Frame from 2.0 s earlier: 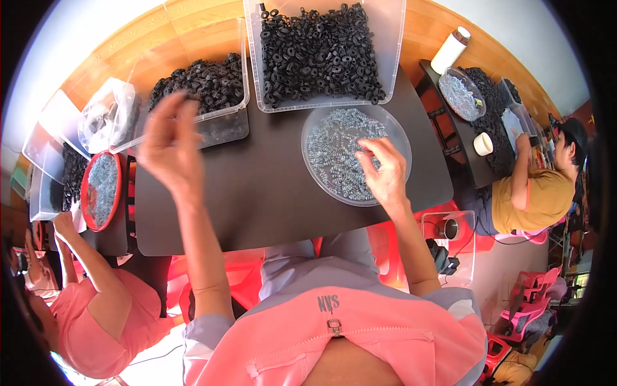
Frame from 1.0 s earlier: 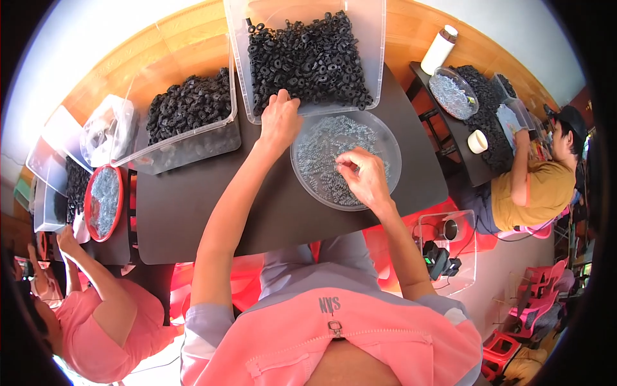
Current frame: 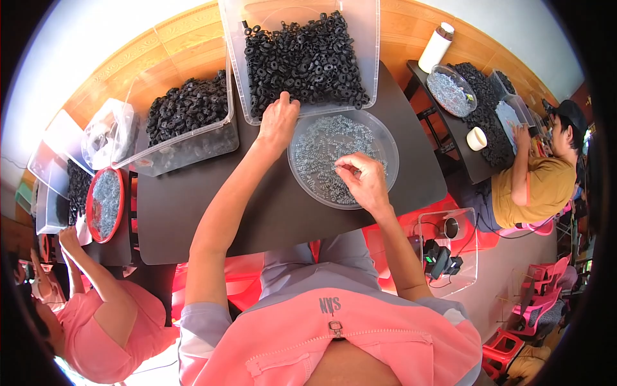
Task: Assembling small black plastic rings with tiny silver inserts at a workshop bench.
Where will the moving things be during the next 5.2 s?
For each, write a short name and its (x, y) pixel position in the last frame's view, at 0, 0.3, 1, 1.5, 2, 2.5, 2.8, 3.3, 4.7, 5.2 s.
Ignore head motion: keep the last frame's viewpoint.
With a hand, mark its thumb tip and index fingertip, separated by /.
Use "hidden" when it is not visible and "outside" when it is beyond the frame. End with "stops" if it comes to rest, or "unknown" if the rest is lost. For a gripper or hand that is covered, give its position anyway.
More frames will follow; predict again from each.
black plastic ring: hidden hidden hidden hidden hidden hidden (306, 102) (320, 162) (314, 167) hidden
tiny silver insert: (336, 166) (335, 163) (314, 166) hidden hidden hidden hidden hidden hidden hidden
left hand: (287, 117)/(290, 114) (299, 133)/(297, 129) (302, 170)/(304, 161) (305, 173)/(304, 162) (305, 170)/(304, 163) (305, 170)/(304, 164) (303, 168)/(303, 161) (305, 169)/(305, 161) (310, 173)/(314, 168) (305, 170)/(308, 166)
right hand: (340, 169)/(339, 164) (337, 169)/(337, 162) (318, 168)/(315, 161) (314, 168)/(311, 152) (286, 110)/(293, 108) (287, 109)/(292, 107) (309, 105)/(306, 103) (323, 163)/(319, 157) (321, 166)/(317, 163) (314, 164)/(312, 163)

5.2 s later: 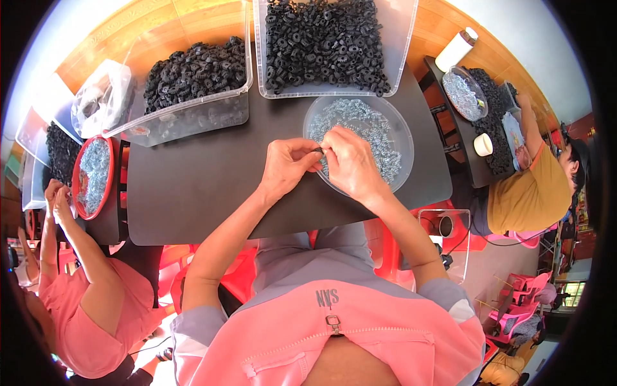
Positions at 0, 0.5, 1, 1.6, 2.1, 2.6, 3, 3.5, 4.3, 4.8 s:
black plastic ring: hidden hidden hidden hidden hidden hidden hidden (316, 104) (318, 144) (322, 146)
left hand: (319, 153)/(321, 149) (317, 149)/(319, 147) (320, 148)/(323, 146) (323, 155)/(328, 158) (290, 140)/(289, 140) (239, 74)/(236, 59) (286, 86)/(292, 81) (312, 109)/(317, 99) (319, 146)/(326, 138) (322, 151)/(326, 139)
right hand: (330, 147)/(330, 146) (318, 154)/(319, 141) (323, 159)/(324, 134) (324, 163)/(331, 148) (347, 159)/(357, 138) (371, 158)/(372, 151) (360, 153)/(359, 147) (367, 143)/(362, 140) (374, 145)/(373, 141) (363, 136)/(365, 130)

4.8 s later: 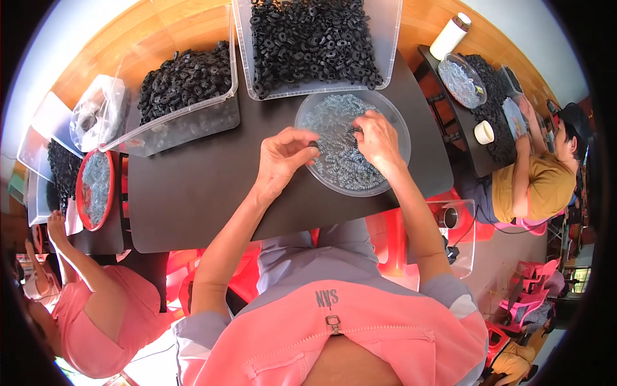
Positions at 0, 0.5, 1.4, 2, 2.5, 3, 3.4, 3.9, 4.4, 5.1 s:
black plastic ring: (313, 145) (317, 146) (320, 151) (319, 145) (320, 146) (315, 139) (319, 143) (321, 148) (324, 153) (317, 145)
black plastic ring: hidden hidden hidden hidden hidden (324, 132) (325, 139) (327, 145) (329, 149) hidden
tiny silver insert: hidden (350, 132) (325, 148) hidden hidden hidden hidden hidden hidden hidden
left hand: (314, 150)/(317, 137) (318, 155)/(319, 139) (321, 157)/(323, 146) (318, 150)/(320, 141) (320, 152)/(321, 142) (315, 143)/(318, 136) (318, 147)/(320, 140) (320, 152)/(323, 145) (324, 157)/(327, 150) (316, 150)/(316, 147)
right hand: (357, 131)/(359, 124) (350, 134)/(354, 130) (328, 152)/(330, 146) (327, 88)/(325, 84) (319, 59)/(320, 57) (330, 128)/(324, 126) (329, 137)/(325, 136) (332, 145)/(329, 138) (334, 150)/(332, 144) (320, 158)/(319, 137)

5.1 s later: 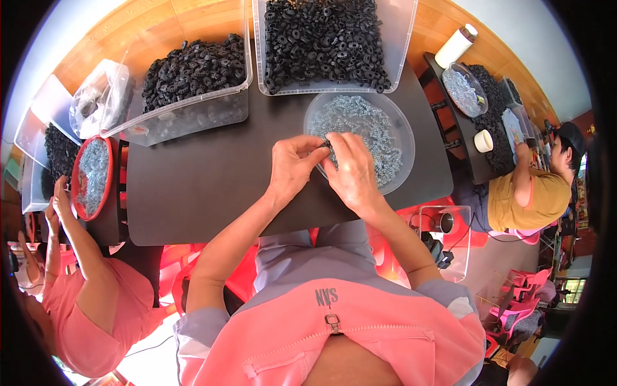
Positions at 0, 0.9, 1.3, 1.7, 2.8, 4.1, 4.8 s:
black plastic ring: hidden hidden hidden hidden (315, 140) (322, 153) (327, 152)
tiny silver insert: hidden hidden hidden hidden (387, 115) (328, 155) hidden
left hand: (324, 148)/(324, 146) (257, 98)/(253, 83) (199, 62)/(189, 41) (295, 89)/(299, 78) (319, 144)/(319, 139) (326, 159)/(325, 151) (328, 159)/(327, 153)
right hand: (328, 157)/(329, 136) (343, 154)/(350, 130) (368, 150)/(371, 139) (352, 155)/(354, 147) (385, 118)/(385, 117) (337, 158)/(334, 151) (335, 58)/(336, 53)

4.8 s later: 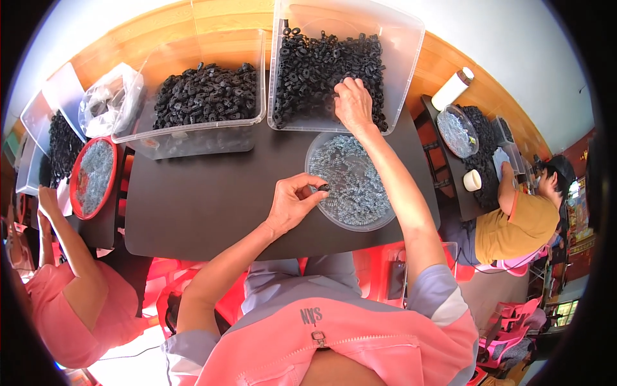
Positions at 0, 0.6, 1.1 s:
black plastic ring: hidden (367, 126) (337, 188)
right hand: (339, 98)/(340, 93) (370, 133)/(368, 123) (341, 190)/(339, 181)

